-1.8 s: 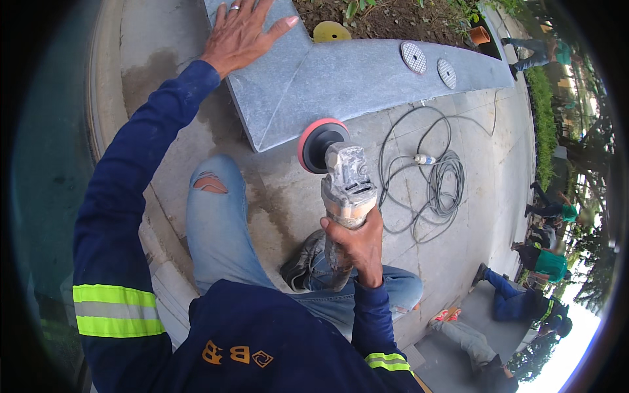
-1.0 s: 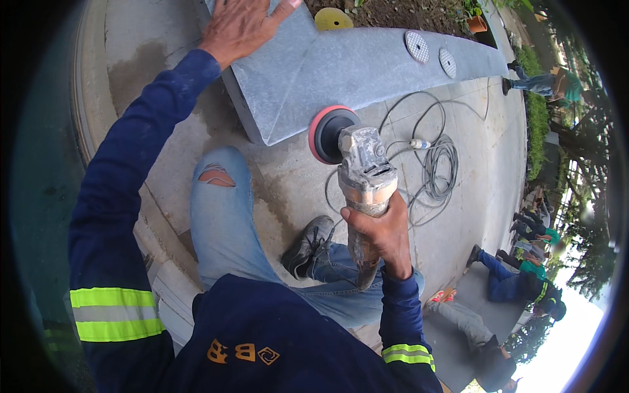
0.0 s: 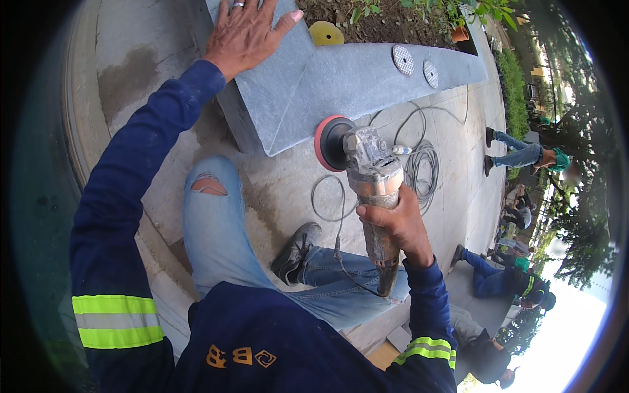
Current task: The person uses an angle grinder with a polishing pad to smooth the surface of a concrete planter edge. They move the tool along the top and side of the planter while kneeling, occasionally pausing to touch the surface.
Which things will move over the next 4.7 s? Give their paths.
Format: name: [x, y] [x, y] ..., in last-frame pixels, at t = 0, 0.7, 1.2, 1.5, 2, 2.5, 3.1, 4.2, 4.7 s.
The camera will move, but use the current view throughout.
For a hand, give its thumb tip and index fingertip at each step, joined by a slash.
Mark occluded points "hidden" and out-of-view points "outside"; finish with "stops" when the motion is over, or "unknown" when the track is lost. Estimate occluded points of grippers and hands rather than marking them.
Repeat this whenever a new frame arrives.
angle grinder with red polishing pad: [375, 187] [373, 192] [395, 176] [363, 192] [383, 186] [392, 181] [377, 186] [345, 200] [378, 183]
right hand: [361, 211]/[367, 182] [358, 214]/[367, 177] [380, 195]/[387, 169] [353, 214]/[363, 179] [368, 205]/[376, 176] [377, 198]/[383, 173] [364, 206]/[374, 176] [337, 225]/[349, 183] [361, 205]/[371, 173]

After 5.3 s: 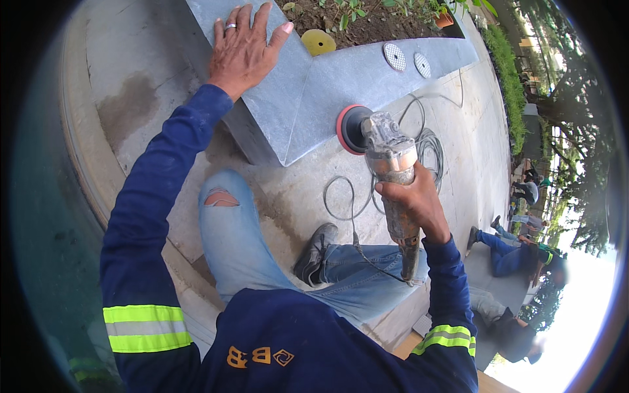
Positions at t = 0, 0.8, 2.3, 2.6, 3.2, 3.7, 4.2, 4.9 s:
angle grinder with red polishing pad: [393, 170] [328, 201] [355, 204] [377, 186] [428, 145] [412, 164] [386, 179] [390, 179]
left hand: [282, 30]/[260, 5] [254, 30]/[249, 6] [280, 29]/[260, 3] [279, 28]/[261, 1] [255, 28]/[240, 5] [259, 44]/[251, 16] [360, 87]/[374, 64] [268, 129]/[281, 91]
right hand: [379, 190]/[384, 162] [329, 236]/[342, 199] [341, 230]/[351, 190] [366, 207]/[371, 173] [421, 146]/[417, 135] [421, 156]/[416, 150] [392, 174]/[386, 165] [397, 174]/[390, 165]

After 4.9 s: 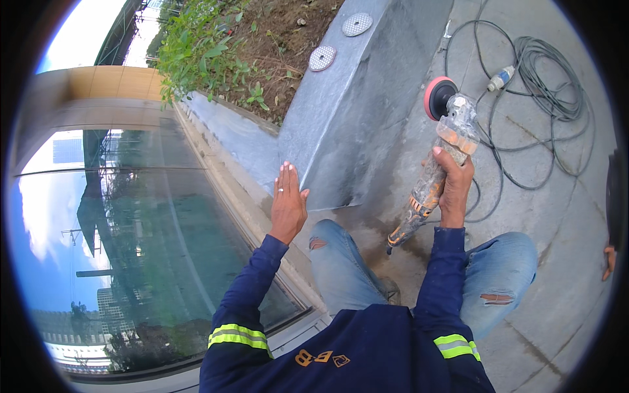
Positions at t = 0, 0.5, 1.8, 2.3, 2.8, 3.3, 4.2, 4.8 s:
angle grinder with red polishing pad: [445, 157] [448, 164] [370, 174] [370, 178] [367, 177] [369, 171] [376, 161] [374, 162]
left hand: [306, 187]/[292, 164] [352, 81]/[340, 59] [288, 145]/[278, 125] unknown
right hand: [439, 148]/[444, 138] [442, 156]/[448, 146] [365, 179]/[367, 165] [362, 183]/[365, 167] [360, 182]/[362, 167] [364, 173]/[365, 159] [369, 161]/[371, 151] [369, 160]/[371, 149]

